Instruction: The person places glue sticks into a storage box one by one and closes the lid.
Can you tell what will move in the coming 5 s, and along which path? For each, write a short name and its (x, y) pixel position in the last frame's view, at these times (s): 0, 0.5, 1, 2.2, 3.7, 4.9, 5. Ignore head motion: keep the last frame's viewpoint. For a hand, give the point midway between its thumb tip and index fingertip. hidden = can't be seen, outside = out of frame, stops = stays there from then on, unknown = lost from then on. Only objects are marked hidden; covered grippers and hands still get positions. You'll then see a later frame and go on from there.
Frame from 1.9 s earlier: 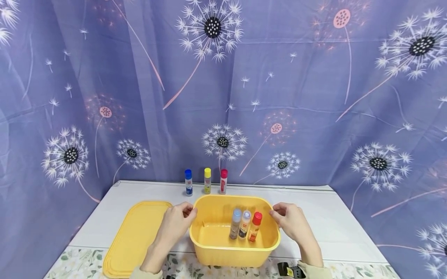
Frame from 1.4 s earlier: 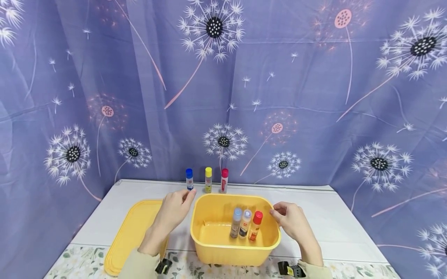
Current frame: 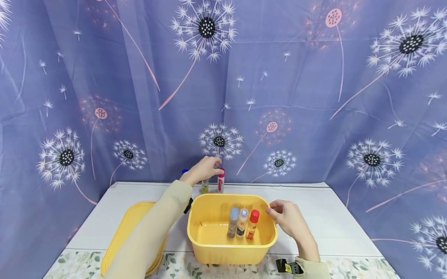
glue stick with crimson cap: (221, 181) (222, 181) (221, 181) (220, 169) (219, 191) (218, 215) (218, 216)
left hand: (225, 168) (225, 169) (225, 173) (225, 164) (223, 183) (223, 209) (224, 210)

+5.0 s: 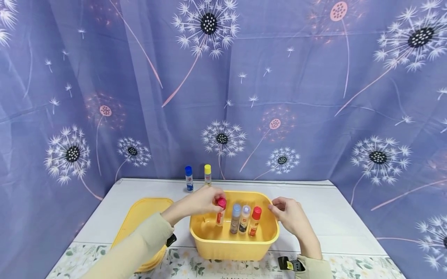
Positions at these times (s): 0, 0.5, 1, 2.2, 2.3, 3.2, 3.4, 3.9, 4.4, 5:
left hand: (226, 207) (227, 209) (229, 212) (231, 213) (231, 213) (234, 207) (232, 197) (218, 174) (211, 166) (211, 168)

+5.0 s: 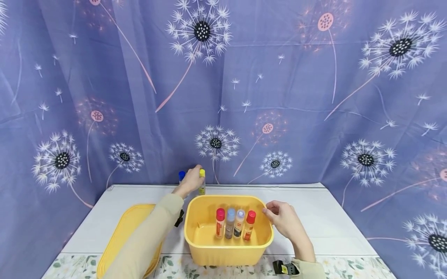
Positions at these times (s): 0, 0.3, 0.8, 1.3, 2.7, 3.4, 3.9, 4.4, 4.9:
glue stick with yellow cap: (202, 182) (201, 182) (201, 182) (198, 177) (201, 175) (205, 202) (208, 213) (209, 218) (210, 219)
left hand: (206, 172) (204, 175) (206, 177) (202, 172) (205, 169) (210, 198) (212, 209) (212, 214) (214, 213)

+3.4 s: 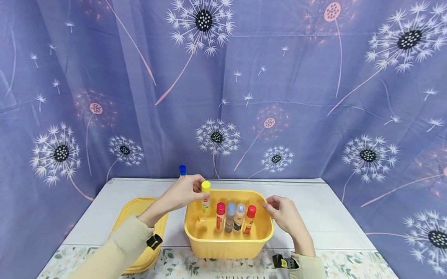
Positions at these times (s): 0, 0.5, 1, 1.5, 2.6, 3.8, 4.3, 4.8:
glue stick with yellow cap: (206, 198) (209, 208) (209, 213) stops
left hand: (210, 193) (212, 204) (213, 209) (214, 208) (214, 210) (218, 194) (206, 170) (188, 166)

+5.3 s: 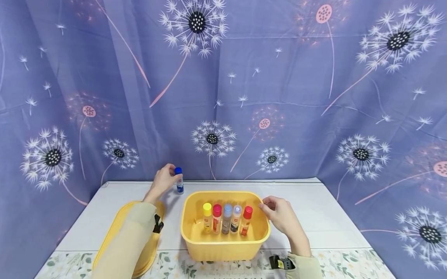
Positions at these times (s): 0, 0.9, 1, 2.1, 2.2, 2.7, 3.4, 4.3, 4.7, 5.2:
glue stick with dark blue cap: (180, 180) (179, 179) (179, 180) (192, 168) (194, 170) (196, 183) (199, 198) (197, 209) (198, 211) (199, 213)
left hand: (180, 171) (181, 173) (181, 173) (195, 162) (197, 164) (200, 177) (202, 192) (201, 203) (203, 205) (204, 208)

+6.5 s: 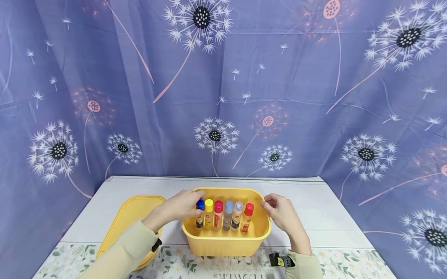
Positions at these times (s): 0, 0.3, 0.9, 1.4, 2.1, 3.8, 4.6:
left hand: (206, 208) (205, 208) (206, 209) (209, 208) (208, 197) (114, 228) (107, 233)

